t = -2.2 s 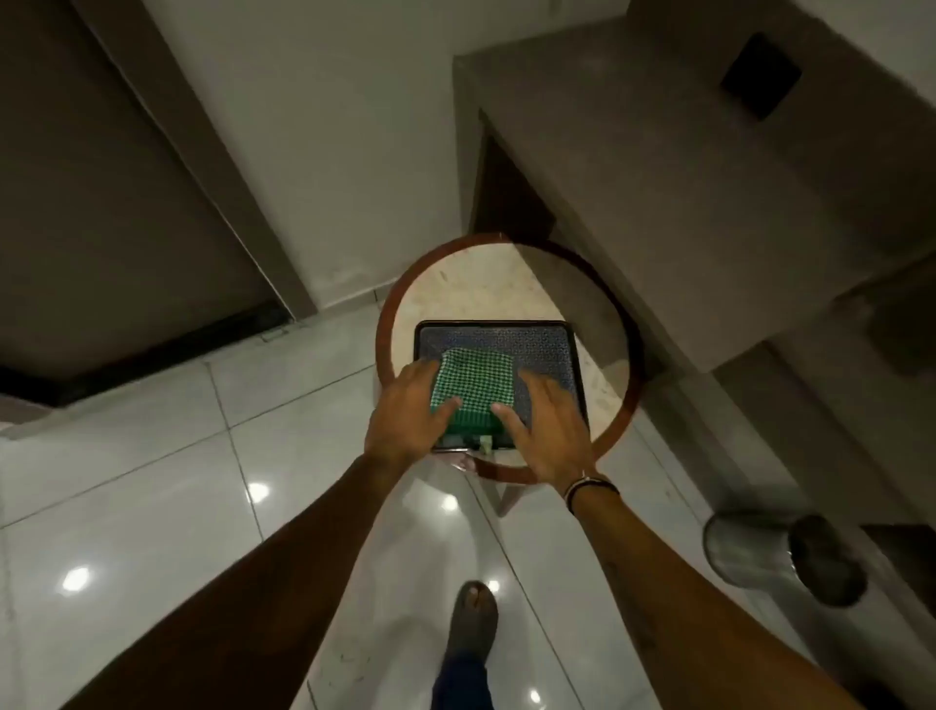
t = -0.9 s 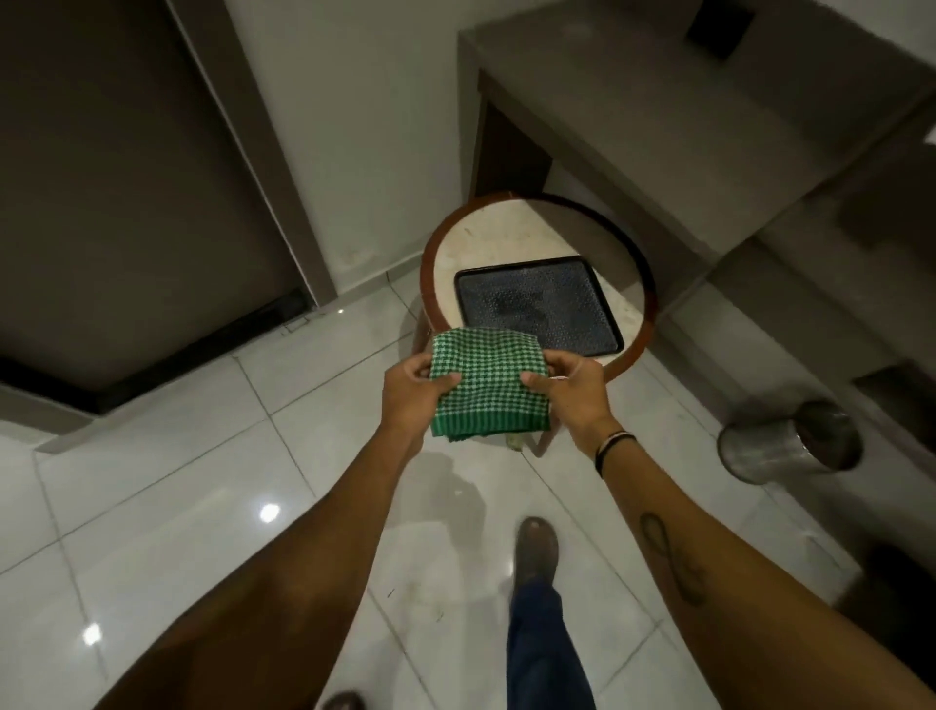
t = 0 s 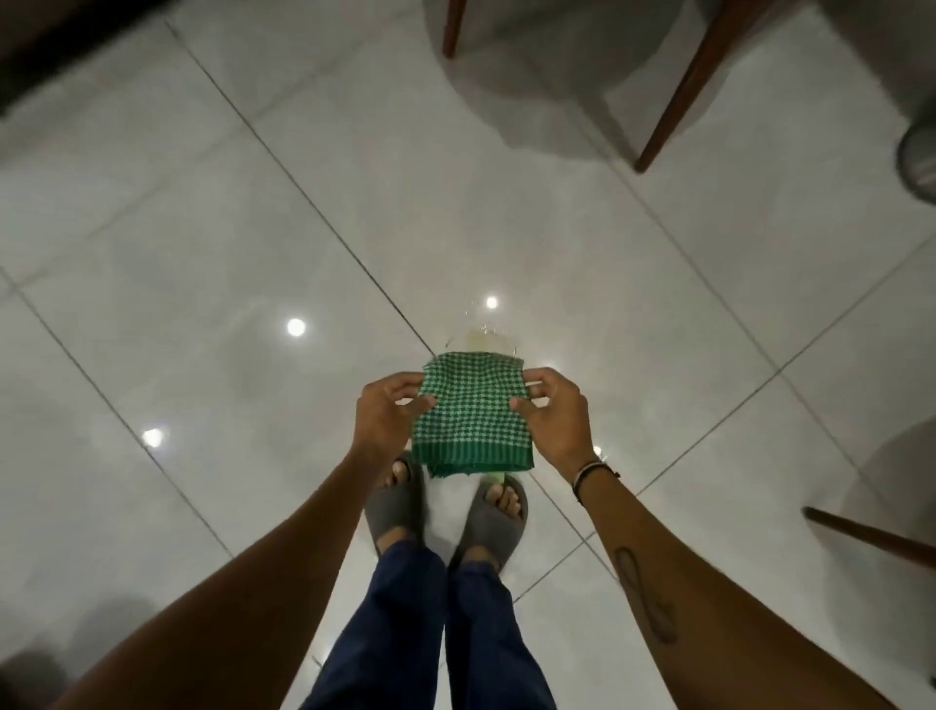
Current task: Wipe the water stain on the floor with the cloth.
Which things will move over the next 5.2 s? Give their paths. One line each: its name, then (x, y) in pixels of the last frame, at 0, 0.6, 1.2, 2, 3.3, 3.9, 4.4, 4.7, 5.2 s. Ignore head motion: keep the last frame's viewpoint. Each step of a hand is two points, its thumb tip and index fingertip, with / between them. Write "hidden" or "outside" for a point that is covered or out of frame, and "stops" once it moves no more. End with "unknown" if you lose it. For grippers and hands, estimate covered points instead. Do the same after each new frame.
green checkered cloth: (472, 413) (482, 399) (494, 378) (523, 364) (429, 353) (433, 378) (425, 311) (539, 356) (501, 389)
left hand: (435, 401)/(428, 387) (426, 384)/(406, 351) (424, 387)/(406, 352) (424, 387)/(407, 352) (374, 367)/(346, 341) stops
right hand: (511, 404)/(517, 383) (452, 400)/(471, 366) (464, 377)/(484, 346) (501, 353)/(525, 329) (409, 376)/(400, 340) (408, 393)/(410, 353) (392, 321)/(406, 283) (513, 361)/(520, 326) (481, 401)/(471, 369)

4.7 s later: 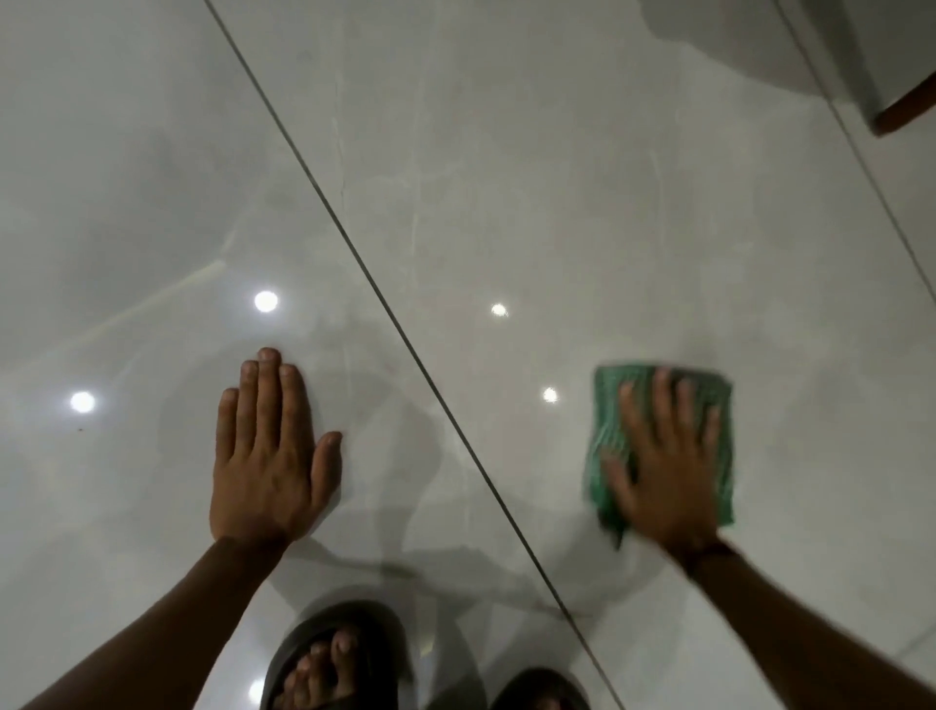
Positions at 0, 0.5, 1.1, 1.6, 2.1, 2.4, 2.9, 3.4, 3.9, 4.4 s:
green checkered cloth: (661, 447) (575, 498) (620, 531) (552, 400) (632, 313) (584, 398) (535, 344) (603, 262) (706, 398) (571, 547)
left hand: (330, 434)/(280, 366) (328, 431)/(281, 362) (463, 414)/(457, 337) (429, 365)/(418, 296) (440, 400)/(427, 329) (439, 394)/(430, 326) (441, 394)/(429, 326) (444, 395)/(428, 327) (451, 395)/(435, 324) (506, 499)/(469, 447)
right hand: (604, 445)/(627, 379) (529, 512)/(521, 450) (559, 540)/(574, 475) (487, 431)/(513, 358) (567, 324)/(597, 256) (542, 403)/(558, 346) (487, 362)/(511, 293) (549, 253)/(604, 205) (645, 380)/(705, 351) (523, 597)/(550, 520)

